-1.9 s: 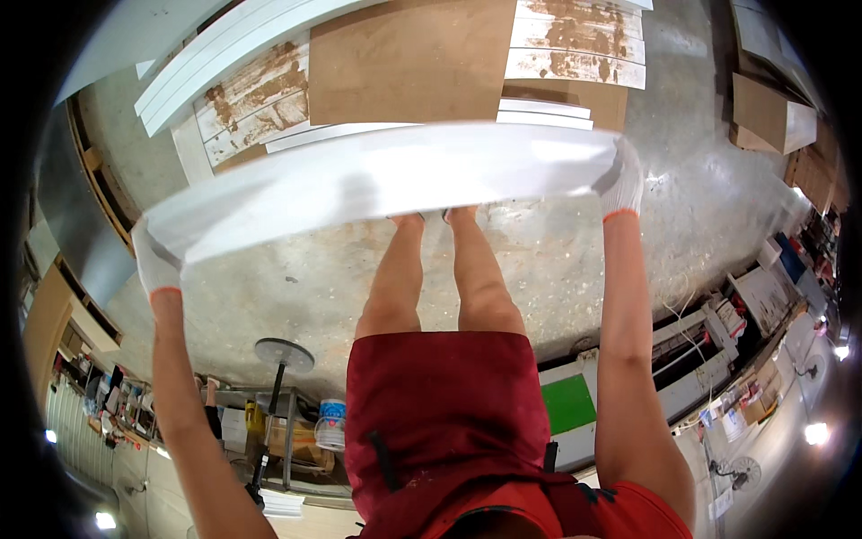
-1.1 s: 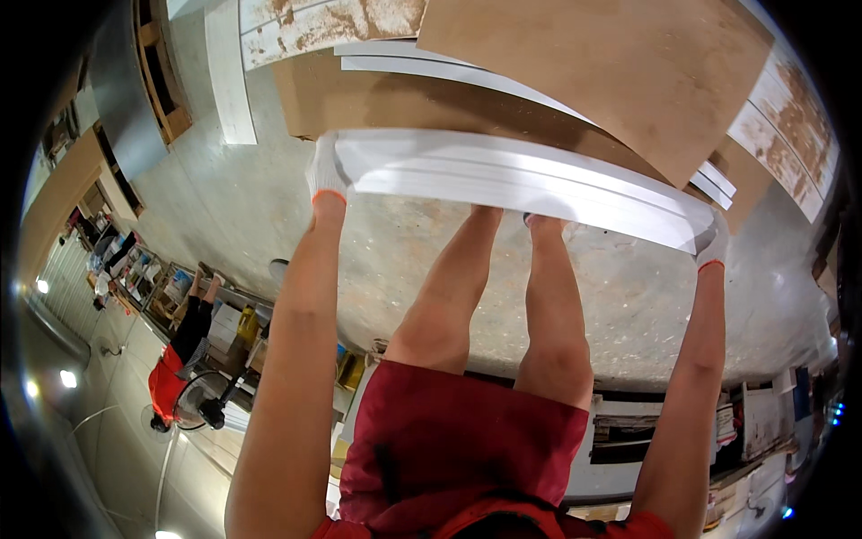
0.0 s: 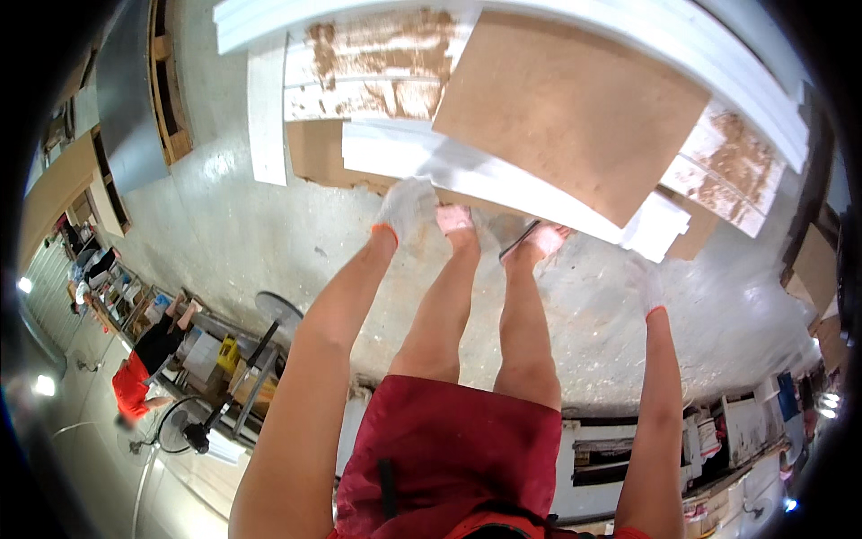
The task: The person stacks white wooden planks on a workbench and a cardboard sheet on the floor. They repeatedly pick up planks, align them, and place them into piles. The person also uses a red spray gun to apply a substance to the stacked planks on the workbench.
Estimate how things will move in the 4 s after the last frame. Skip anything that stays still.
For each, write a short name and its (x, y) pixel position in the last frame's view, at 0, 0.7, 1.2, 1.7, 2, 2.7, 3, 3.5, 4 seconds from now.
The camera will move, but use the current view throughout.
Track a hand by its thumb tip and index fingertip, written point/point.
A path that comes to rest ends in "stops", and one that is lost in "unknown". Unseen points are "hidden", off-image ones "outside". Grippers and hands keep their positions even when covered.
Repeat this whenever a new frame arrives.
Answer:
bundle of white planks: (572, 11) outside (510, 42) (495, 293) (511, 253) (518, 171) (518, 170) (494, 156) (490, 155)
left hand: (419, 184)/(425, 180) (383, 2)/outside (356, 42)/outside (423, 286)/(430, 264) (444, 250)/(450, 227) (434, 146)/(445, 116) (427, 161)/(426, 128) (366, 143)/(356, 141) (362, 151)/(364, 155)
right hand: (635, 259)/(632, 248) (637, 46)/outside (646, 111)/(654, 42) (562, 325)/(573, 294) (581, 278)/(583, 251) (592, 178)/(594, 159) (596, 188)/(601, 171) (566, 184)/(576, 159) (560, 190)/(556, 164)

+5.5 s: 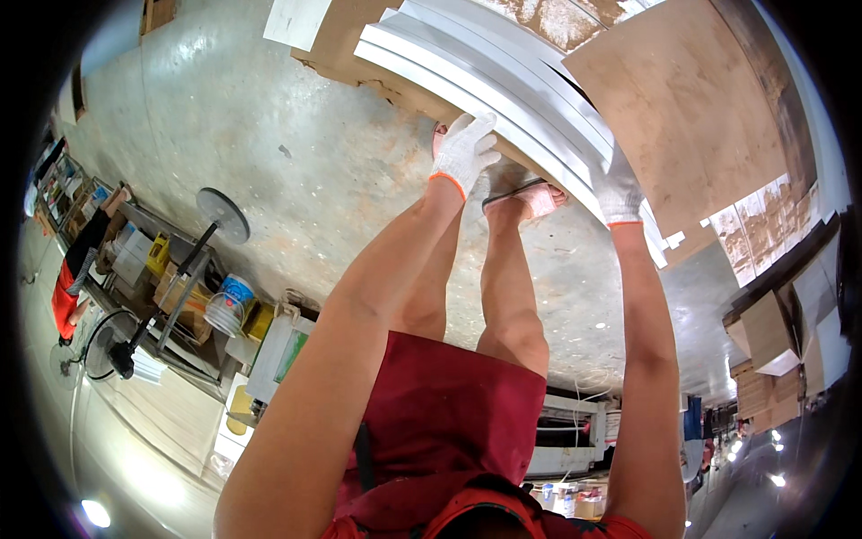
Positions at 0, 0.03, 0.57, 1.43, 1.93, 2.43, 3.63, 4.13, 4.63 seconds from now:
bundle of white planks: (545, 110) (544, 110) (540, 106) (542, 114) (546, 124) (542, 112) (551, 113) (564, 126) (528, 296)
left hand: (485, 118)/(485, 115) (487, 119)/(486, 116) (425, 31)/(418, 13) (380, 7)/outside (385, 16)/(375, 5) (392, 68)/(372, 64) (515, 235)/(515, 232) (509, 244)/(511, 231) (534, 311)/(540, 287)
right hand: (588, 150)/(612, 132) (590, 148)/(613, 130) (633, 174)/(659, 166) (706, 230)/(704, 223) (675, 266)/(680, 258) (541, 176)/(564, 128) (550, 150)/(578, 100) (575, 169)/(598, 116) (544, 332)/(549, 269)

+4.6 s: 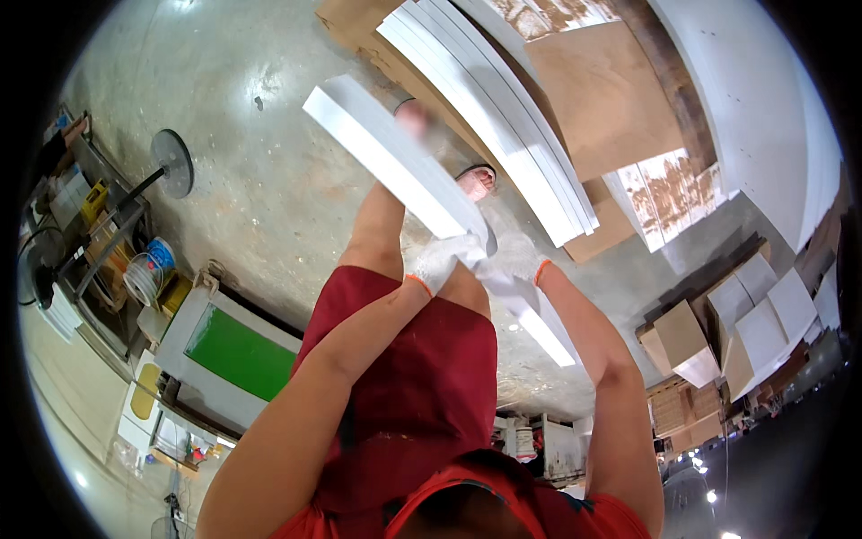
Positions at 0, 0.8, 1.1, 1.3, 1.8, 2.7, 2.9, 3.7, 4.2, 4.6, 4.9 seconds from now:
bundle of white planks: (465, 232) (514, 356) (411, 411) (314, 426) (226, 395) (228, 459) (221, 459) (211, 461) (208, 442) (214, 450) (220, 452)
left hand: (470, 242)/(474, 231) (430, 406)/(431, 356) (316, 407)/(318, 379) (280, 417)/(281, 398) (229, 430)/(225, 409) (233, 464)/(229, 450) (226, 463)/(222, 450) (214, 465)/(210, 451) (211, 446)/(207, 436) (215, 452)/(209, 444) (219, 463)/(212, 457)
right hand: (478, 260)/(484, 210) (538, 395)/(508, 383) (436, 453)/(417, 420) (334, 457)/(332, 435) (225, 421)/(246, 395) (225, 472)/(228, 451) (221, 470)/(222, 449) (212, 465)/(210, 452) (210, 443)/(194, 433) (221, 454)/(202, 441) (235, 457)/(212, 438)

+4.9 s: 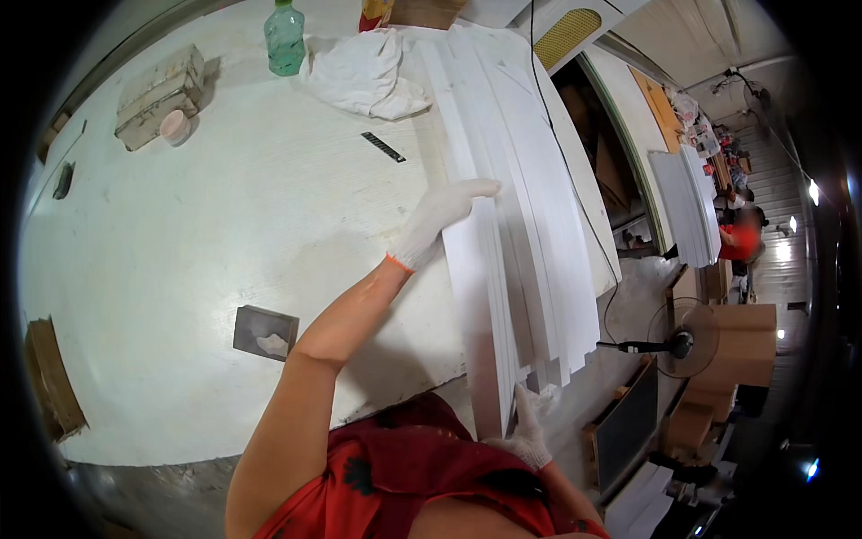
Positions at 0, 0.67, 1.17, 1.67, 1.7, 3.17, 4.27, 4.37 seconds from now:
bundle of white planks: (478, 276) (435, 424) (420, 419) (436, 428) (439, 429) (406, 218) (496, 244) (515, 250)
left hand: (473, 200)/(493, 190) (323, 275)/(326, 249) (366, 285)/(364, 263) (383, 314)/(382, 292) (376, 321)/(376, 299) (415, 436)/(365, 412) (541, 389)/(535, 357) (530, 386)/(521, 354)
right hand: (482, 443)/(518, 384) (474, 466)/(469, 413) (475, 466)/(470, 427) (483, 470)/(481, 433) (484, 470)/(479, 435) (441, 212)/(382, 223) (546, 385)/(569, 361) (546, 385)/(568, 360)

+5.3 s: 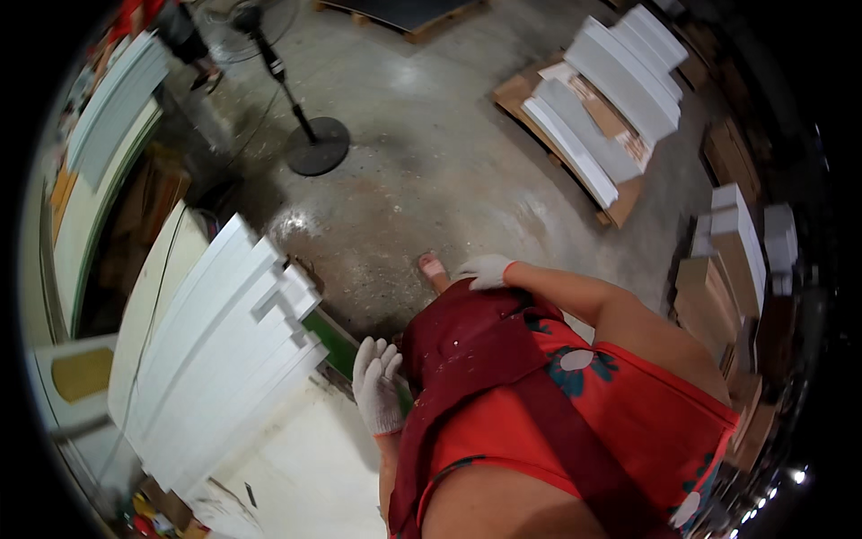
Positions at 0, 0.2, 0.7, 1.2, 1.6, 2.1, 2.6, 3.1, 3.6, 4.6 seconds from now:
bundle of white planks: (567, 152) (567, 152) (567, 152) (567, 152) (567, 152) (567, 152) (567, 152) (567, 152) (569, 162) (566, 180)
bundle of white planks: (576, 144) (576, 144) (576, 144) (576, 144) (576, 144) (576, 144) (576, 144) (577, 163) (583, 159) (578, 152)
left hand: (373, 362)/(369, 342) (395, 309)/(389, 292) (535, 150)/(526, 148) (515, 123)/(507, 127) (577, 115)/(571, 118) (576, 133)/(572, 135) (567, 139)/(568, 138) (563, 144)/(561, 145) (570, 147)/(575, 147) (570, 147)/(570, 150)
right hand: (472, 290)/(462, 277) (551, 285)/(553, 280) (552, 264)/(551, 261) (586, 261)/(586, 264) (597, 231)/(600, 239) (590, 195)/(587, 198) (573, 163)/(575, 157) (571, 159)/(574, 155) (569, 161)/(572, 154) (565, 179)/(566, 175)

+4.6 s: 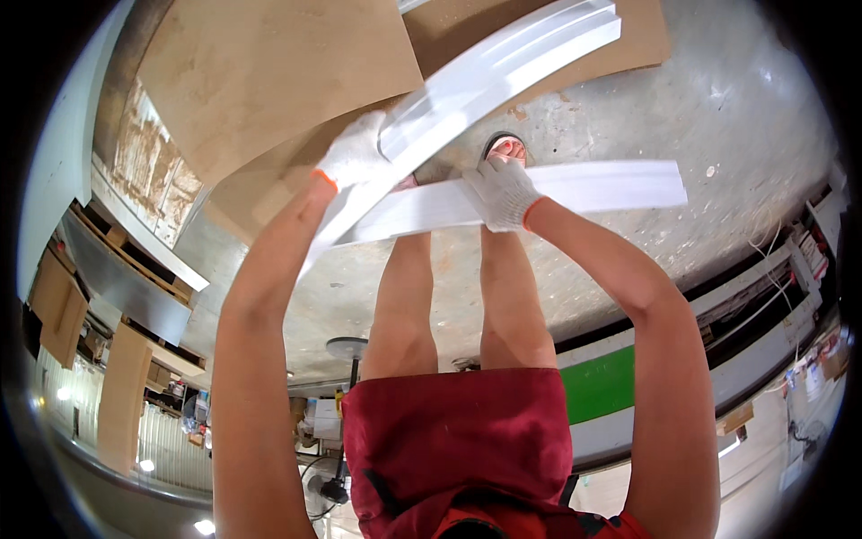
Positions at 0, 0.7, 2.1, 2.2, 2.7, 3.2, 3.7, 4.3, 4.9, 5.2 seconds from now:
bundle of white planks: (492, 197) (609, 306) (459, 463) (450, 462) (456, 466) (466, 483) (455, 483) (472, 491) (472, 503) (470, 508)
bundle of white planks: (411, 135) (404, 408) (571, 507) (570, 510) (590, 494) (577, 496) (562, 492) (543, 477) (538, 469) (540, 481)
left hand: (393, 172)/(390, 125) (410, 437)/(397, 385) (581, 532)/(567, 506) (580, 536)/(566, 509) (599, 515)/(590, 491) (582, 508)/(576, 495) (561, 499)/(559, 494) (542, 482)/(542, 476) (538, 476)/(547, 468) (540, 485)/(545, 474)
right hand: (490, 209)/(472, 175) (614, 332)/(619, 269) (475, 455)/(446, 427) (471, 459)/(444, 431) (460, 474)/(453, 454) (470, 485)/(466, 468) (461, 484)/(462, 471) (473, 487)/(471, 475) (479, 498)/(477, 485) (481, 503)/(479, 490)

